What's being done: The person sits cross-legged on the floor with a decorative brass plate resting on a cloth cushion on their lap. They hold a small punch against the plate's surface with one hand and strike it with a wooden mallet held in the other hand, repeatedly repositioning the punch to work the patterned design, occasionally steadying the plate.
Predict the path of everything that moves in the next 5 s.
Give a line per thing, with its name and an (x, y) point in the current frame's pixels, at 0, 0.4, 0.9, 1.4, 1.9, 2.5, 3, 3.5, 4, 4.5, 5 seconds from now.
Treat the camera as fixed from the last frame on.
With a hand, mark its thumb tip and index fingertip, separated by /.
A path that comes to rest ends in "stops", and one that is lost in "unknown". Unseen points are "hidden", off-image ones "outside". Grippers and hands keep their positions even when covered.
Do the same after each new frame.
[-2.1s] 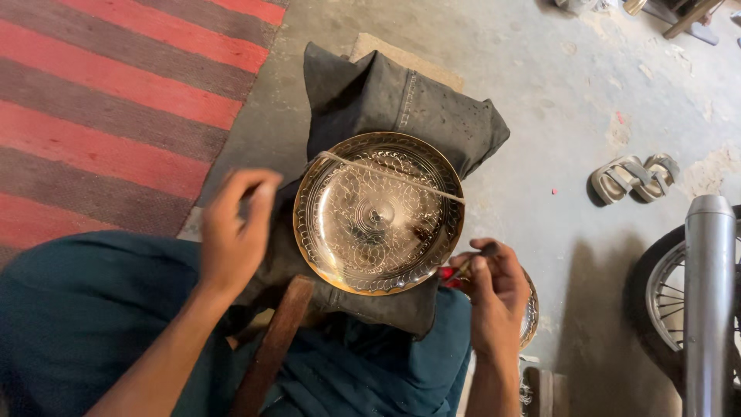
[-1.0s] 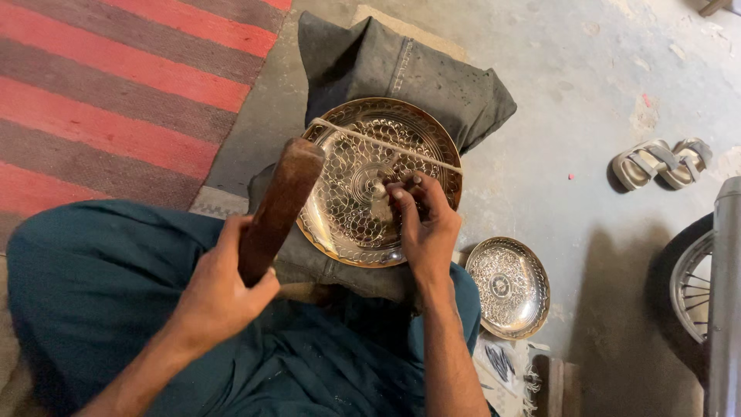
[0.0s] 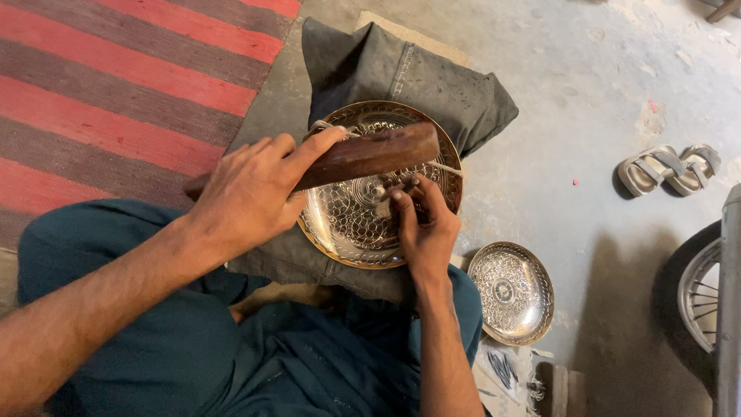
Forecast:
wooden mallet stick: (324, 163) (312, 186) (350, 207) (350, 237) (367, 258) (375, 287) (383, 301) (383, 320) (369, 347) (371, 368) (374, 384)
small metal punch: (405, 188) (404, 203) (420, 216) (432, 237) (441, 251) (444, 268) (455, 275) (453, 284) (454, 301) (455, 305) (456, 317)
left hand: (303, 190)/(338, 128) (313, 183)/(352, 145) (318, 199)/(360, 167) (336, 213)/(377, 185) (338, 231)/(386, 205) (344, 249)/(393, 227) (345, 282)/(390, 239) (350, 271)/(401, 245) (326, 334)/(358, 270) (335, 365)/(362, 295) (336, 331)/(390, 297)
right hand: (401, 193)/(411, 173) (402, 202)/(410, 186) (414, 221)/(421, 207) (429, 236)/(438, 222) (438, 254)/(445, 237) (445, 271)/(448, 254) (453, 282)/(460, 263) (449, 291)/(455, 273) (454, 305)/(458, 284) (452, 315)/(458, 294) (453, 320)/(458, 302)

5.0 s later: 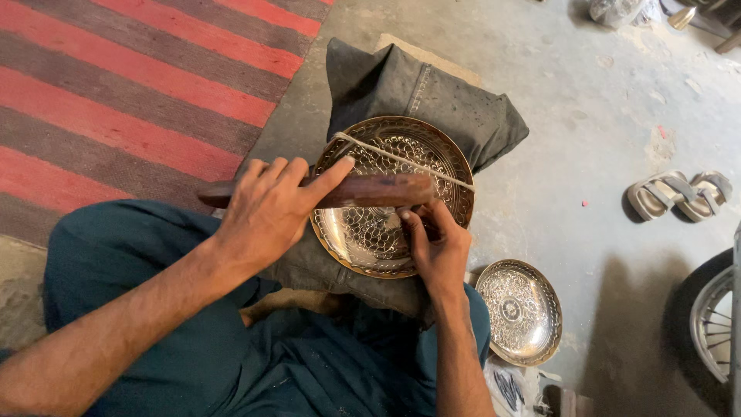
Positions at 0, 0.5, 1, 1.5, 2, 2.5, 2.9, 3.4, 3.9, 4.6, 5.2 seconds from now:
wooden mallet stick: (322, 192) (330, 191) (322, 193) (341, 192) (321, 202) (334, 191) (338, 192) (329, 198) (306, 266) (320, 261) (327, 251)
small metal punch: (411, 211) (413, 210) (418, 215) (420, 215) (418, 224) (416, 219) (419, 220) (413, 222) (403, 233) (414, 238) (416, 238)
left hand: (306, 201)/(346, 157) (309, 197)/(345, 154) (311, 197)/(352, 161) (318, 198)/(356, 166) (310, 200)/(352, 170) (311, 199)/(349, 165) (313, 217)/(346, 161) (303, 217)/(336, 165) (295, 303)/(301, 234) (307, 298)/(312, 236) (308, 274)/(330, 218)
right hand: (408, 213)/(413, 198) (408, 216)/(414, 200) (413, 218)/(417, 202) (416, 223)/(420, 216) (415, 228)/(418, 217) (414, 228)/(418, 216) (416, 225)/(423, 208) (411, 232)/(414, 212) (405, 249)/(404, 222) (414, 253)/(416, 227) (414, 252)/(415, 231)

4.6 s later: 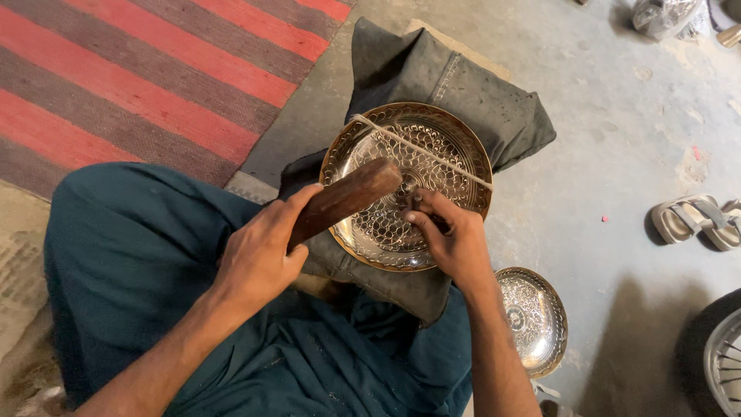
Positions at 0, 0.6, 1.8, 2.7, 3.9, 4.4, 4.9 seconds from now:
wooden mallet stick: (317, 212) (324, 203) (330, 198) (326, 201) (328, 207) (256, 269) (266, 298)
small metal punch: (412, 203) (414, 202) (417, 203) (416, 207) (409, 209) (450, 222) (512, 193)
left hand: (301, 247)/(312, 186) (305, 225)/(330, 168) (309, 218)/(338, 169) (309, 215)/(339, 168) (311, 220)/(335, 169) (256, 311)/(245, 254) (265, 312)/(262, 272)
right hand: (411, 218)/(415, 193) (411, 216)/(414, 195) (414, 217)/(417, 195) (415, 217)/(414, 204) (409, 216)/(407, 197) (428, 229)/(450, 213) (516, 190)/(508, 190)

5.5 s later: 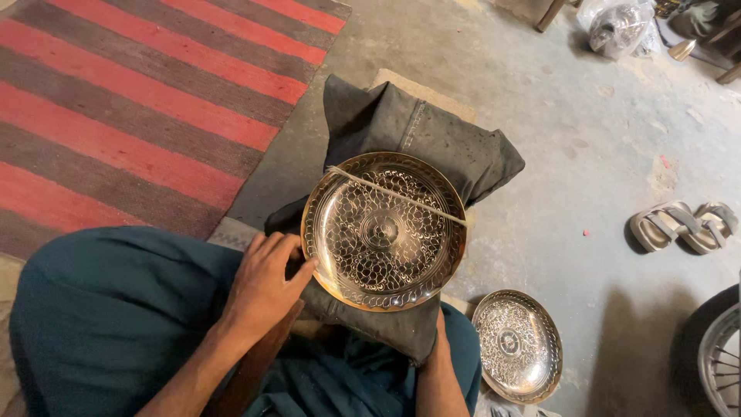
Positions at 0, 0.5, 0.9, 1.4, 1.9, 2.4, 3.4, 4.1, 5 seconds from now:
large engraved brass plate: (383, 232) (380, 233) (372, 235) (374, 243) (374, 246) (371, 250) (355, 265) (361, 276) (366, 278)
left hand: (314, 261)/(301, 250) (310, 206)/(308, 198) (313, 186)/(318, 178) (343, 168)/(345, 166) (333, 180)/(337, 180) (307, 201)/(311, 194) (299, 225)/(301, 218) (304, 272)/(298, 253) (307, 277)/(303, 258)
right hand: (400, 292)/(402, 274) (381, 298)/(399, 264) (378, 294)/(399, 262) (375, 303)/(402, 268) (361, 315)/(399, 267) (448, 273)/(452, 265) (393, 260)/(443, 243) (429, 278)/(436, 266) (445, 281)/(434, 279)

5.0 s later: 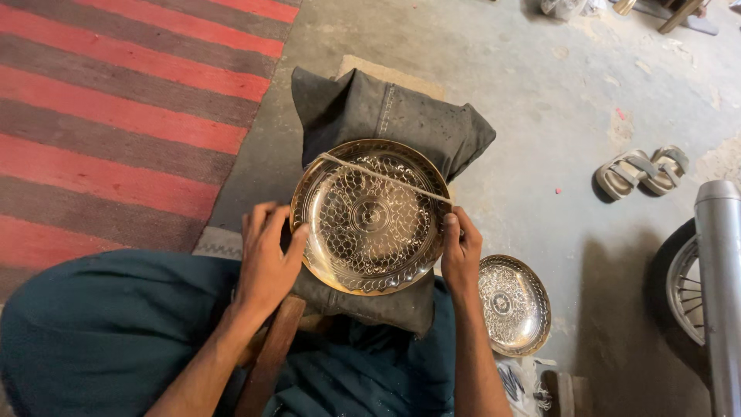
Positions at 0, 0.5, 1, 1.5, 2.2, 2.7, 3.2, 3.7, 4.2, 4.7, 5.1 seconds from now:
wooden mallet stick: (271, 354) (271, 354) (271, 354) (281, 360) (272, 318) (294, 263) (304, 240) (297, 237) (302, 227) (296, 234) (297, 232)
small metal punch: hidden hidden hidden (468, 275) (367, 212) (371, 207) (371, 209) (373, 206) stops
large engraved brass plate: (370, 217) (370, 216) (384, 204) stops
left hand: (305, 229)/(297, 210) (303, 201)/(298, 182) (243, 278)/(239, 285) (286, 402)/(261, 349) (292, 357)/(264, 307) (296, 290)/(282, 245) (297, 269)/(295, 213) (296, 269)/(285, 212) (303, 258)/(289, 199) (289, 245)/(300, 196) (289, 241)/(298, 195)
right hand: (452, 215)/(438, 217) (455, 219)/(438, 206) (459, 280)/(469, 295) (479, 282)/(475, 271) (371, 226)/(362, 210) (375, 220)/(365, 199) (376, 222)/(370, 214) (375, 218)/(370, 194) (376, 218)/(371, 194) (376, 215)/(377, 202) (376, 211)/(374, 199)

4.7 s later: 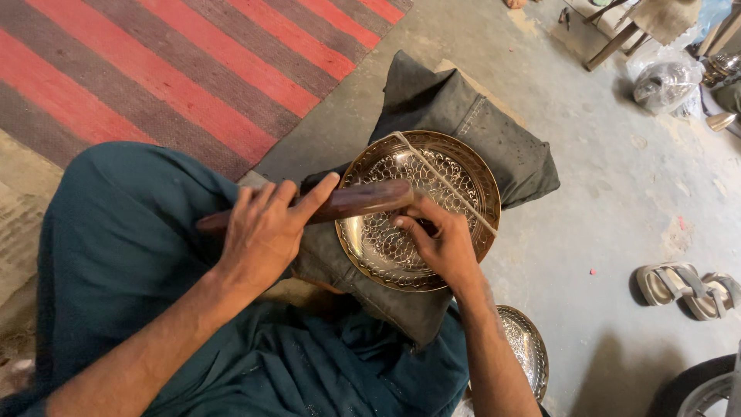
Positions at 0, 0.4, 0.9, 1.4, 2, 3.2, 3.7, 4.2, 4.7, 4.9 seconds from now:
wooden mallet stick: (310, 208) (312, 207) (315, 196) (316, 208) (315, 209) (331, 207) (320, 200) (330, 191) stops
small metal punch: (399, 214) (402, 214) (401, 205) (400, 212) (403, 213) (411, 216) (413, 206) stops
left hand: (299, 218)/(330, 170) (301, 215)/(329, 169) (303, 219)/(319, 161) (303, 221)/(328, 169) (302, 221)/(329, 170) (316, 218)/(350, 169) (304, 215)/(341, 166) (312, 224)/(335, 159) (310, 202)/(347, 155) (309, 199)/(344, 153)
right hand: (398, 224)/(404, 212) (399, 221)/(402, 208) (399, 217)/(400, 197) (402, 217)/(402, 204) (403, 221)/(403, 203) (412, 224)/(415, 208) (410, 220)/(410, 201) (406, 217)/(414, 192) stops

